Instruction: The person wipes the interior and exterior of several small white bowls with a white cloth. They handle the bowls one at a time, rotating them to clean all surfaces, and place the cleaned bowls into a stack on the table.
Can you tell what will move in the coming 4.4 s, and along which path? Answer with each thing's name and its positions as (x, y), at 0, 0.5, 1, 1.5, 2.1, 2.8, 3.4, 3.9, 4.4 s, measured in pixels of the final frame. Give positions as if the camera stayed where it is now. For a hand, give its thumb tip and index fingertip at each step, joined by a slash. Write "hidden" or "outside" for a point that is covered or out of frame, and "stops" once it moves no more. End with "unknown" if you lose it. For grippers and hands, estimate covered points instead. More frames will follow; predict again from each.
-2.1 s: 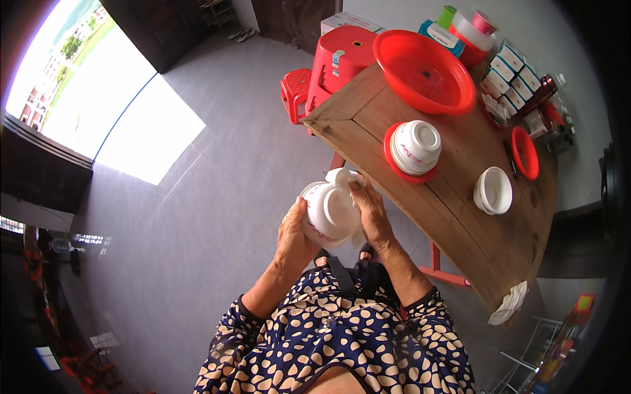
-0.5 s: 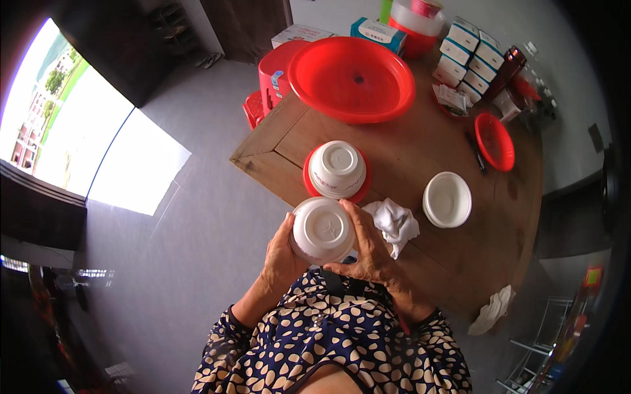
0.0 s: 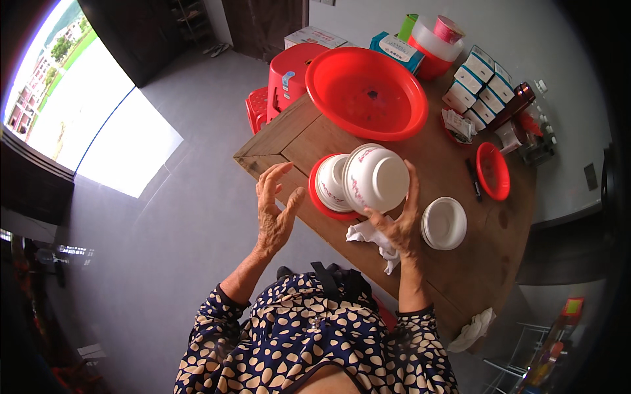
white bowl with pink floral pattern: (377, 178) (346, 178) stops
white bowl with pink floral pattern: (445, 223) (445, 223) (445, 223) (440, 222) (446, 221) (345, 249) (314, 248) (291, 267) (288, 266)
white wiping cloth: (373, 239) (373, 239) (373, 239) (373, 239) (373, 239) (382, 235) (357, 235) (294, 266) (288, 249)
left hand: (309, 193)/(292, 166) (327, 200)/(321, 169) (328, 216)/(330, 208) (416, 224)/(407, 225) (419, 220)/(410, 217) (311, 247)/(336, 228) (282, 241)/(314, 227) (266, 269)/(294, 237) (259, 269)/(289, 240)
right hand: (363, 214)/(402, 164) (345, 206)/(369, 157) (380, 225)/(391, 208) (458, 226)/(458, 233) (463, 227)/(464, 235) (388, 252)/(398, 241) (358, 254)/(354, 245) (287, 290)/(278, 274) (282, 273)/(280, 251)

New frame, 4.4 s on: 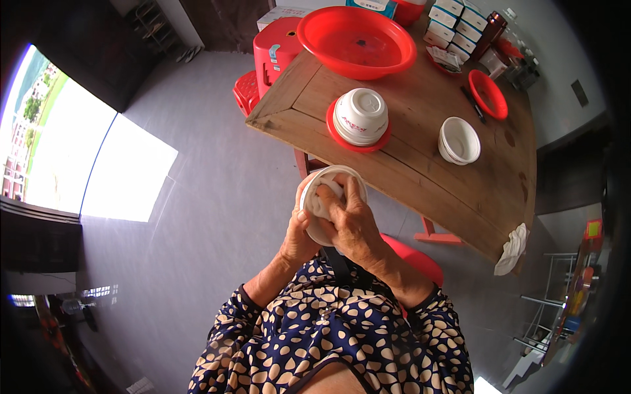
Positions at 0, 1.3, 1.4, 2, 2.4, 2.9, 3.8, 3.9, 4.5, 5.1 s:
white bowl with pink floral pattern: (331, 203) (322, 206) (321, 208) (317, 210) (321, 208) (316, 204) stops
white wiping cloth: (321, 197) (310, 211) (312, 233) (312, 223) (309, 217) (332, 182) (335, 172) (333, 182) (323, 195) (330, 247)
left hand: (304, 211)/(323, 183) (270, 209)/(323, 189) (265, 212)/(323, 196) (263, 213)/(320, 190) (266, 207)/(320, 190) (284, 210)/(305, 176) (291, 201)/(311, 173) (292, 202)/(307, 173) (280, 199)/(310, 172) (284, 203)/(311, 174)
right hand: (326, 215)/(320, 189) (312, 224)/(299, 209) (318, 245)/(299, 236) (308, 236)/(290, 227) (308, 229)/(294, 215) (336, 188)/(335, 181) (320, 203)/(310, 188) (324, 208)/(320, 195) (317, 206)/(312, 186) (340, 248)/(321, 245)

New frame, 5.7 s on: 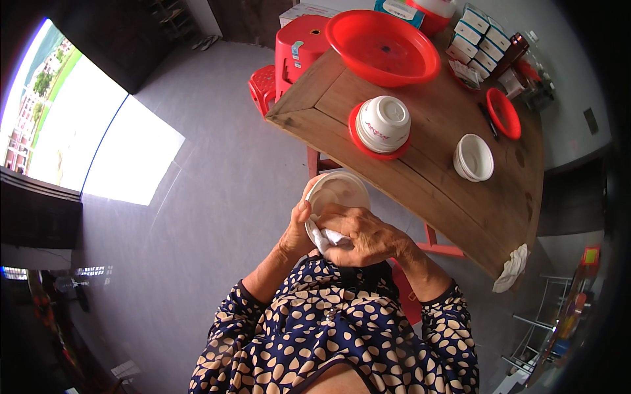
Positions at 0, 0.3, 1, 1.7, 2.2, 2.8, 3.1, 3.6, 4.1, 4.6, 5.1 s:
white bowl with pink floral pattern: (336, 208) (333, 206) (334, 192) (347, 198) (332, 192) (339, 209) (336, 205) (328, 203) (328, 208) (326, 200) (322, 194)
white wiping cloth: (325, 235) (326, 236) (357, 194) (359, 168) (335, 196) (332, 219) (346, 183) (326, 216) (342, 193) (353, 181) (335, 191)
left hand: (305, 199)/(331, 180) (305, 191)/(329, 180) (334, 205)/(342, 193) (344, 221)/(349, 203) (332, 215)/(339, 198) (340, 230)/(339, 224) (338, 227)/(343, 220) (332, 228)/(336, 213) (333, 233)/(336, 213) (325, 225)/(329, 193) (318, 203)/(323, 180)
right hand: (330, 248)/(315, 229) (330, 245)/(320, 225) (347, 207)/(358, 183) (352, 171)/(352, 160) (337, 205)/(331, 188) (330, 221)/(323, 206) (339, 191)/(336, 177) (325, 224)/(318, 207) (337, 206)/(332, 186) (343, 182)/(344, 167) (332, 207)/(325, 186)

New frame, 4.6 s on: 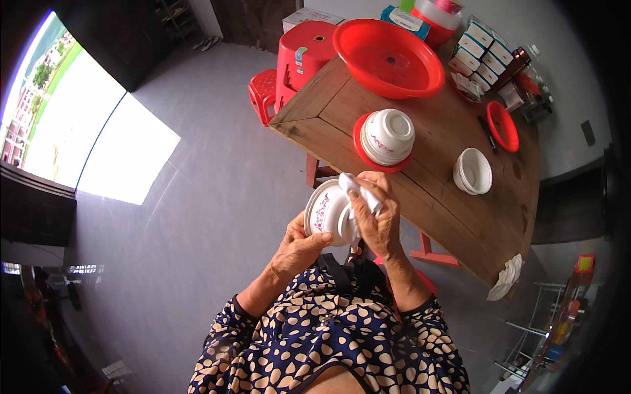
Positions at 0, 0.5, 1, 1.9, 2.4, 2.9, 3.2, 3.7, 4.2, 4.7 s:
white bowl with pink floral pattern: (331, 212) (328, 205) (331, 210) (333, 229) (333, 225) (325, 217) (324, 223) (317, 209) (314, 215) (315, 201)
white wiping cloth: (359, 194) (341, 204) (357, 198) (334, 221) (361, 196) (311, 239) (351, 199) (354, 206) (322, 219) (312, 228)
left hand: (330, 237)/(334, 205) (323, 215)/(328, 192) (335, 237)/(337, 209) (344, 255)/(347, 227) (344, 257)/(341, 224) (334, 252)/(333, 224) (329, 253)/(327, 216) (306, 228)/(316, 190) (311, 231)/(318, 196) (287, 189)/(312, 182)
right hand: (349, 195)/(351, 180) (338, 220)/(333, 199) (350, 207)/(344, 188) (333, 228)/(328, 215) (351, 201)/(350, 188) (319, 246)/(307, 227) (344, 203)/(338, 187) (347, 218)/(348, 191) (328, 232)/(313, 208) (319, 241)/(304, 223)

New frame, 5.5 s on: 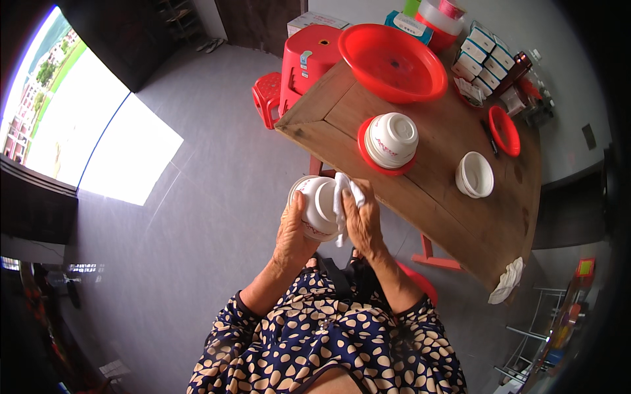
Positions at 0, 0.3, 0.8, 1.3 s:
white bowl with pink floral pattern: (318, 207) (322, 200) (328, 213) (335, 227)
white wiping cloth: (345, 199) (334, 215) (341, 203) (358, 208)
left hand: (294, 191)/(316, 183) (294, 188)/(319, 180) (319, 217)/(330, 206) (335, 254)/(337, 232)
right hand: (344, 193)/(343, 181) (328, 226)/(334, 200) (337, 211)/(331, 188) (357, 213)/(348, 198)

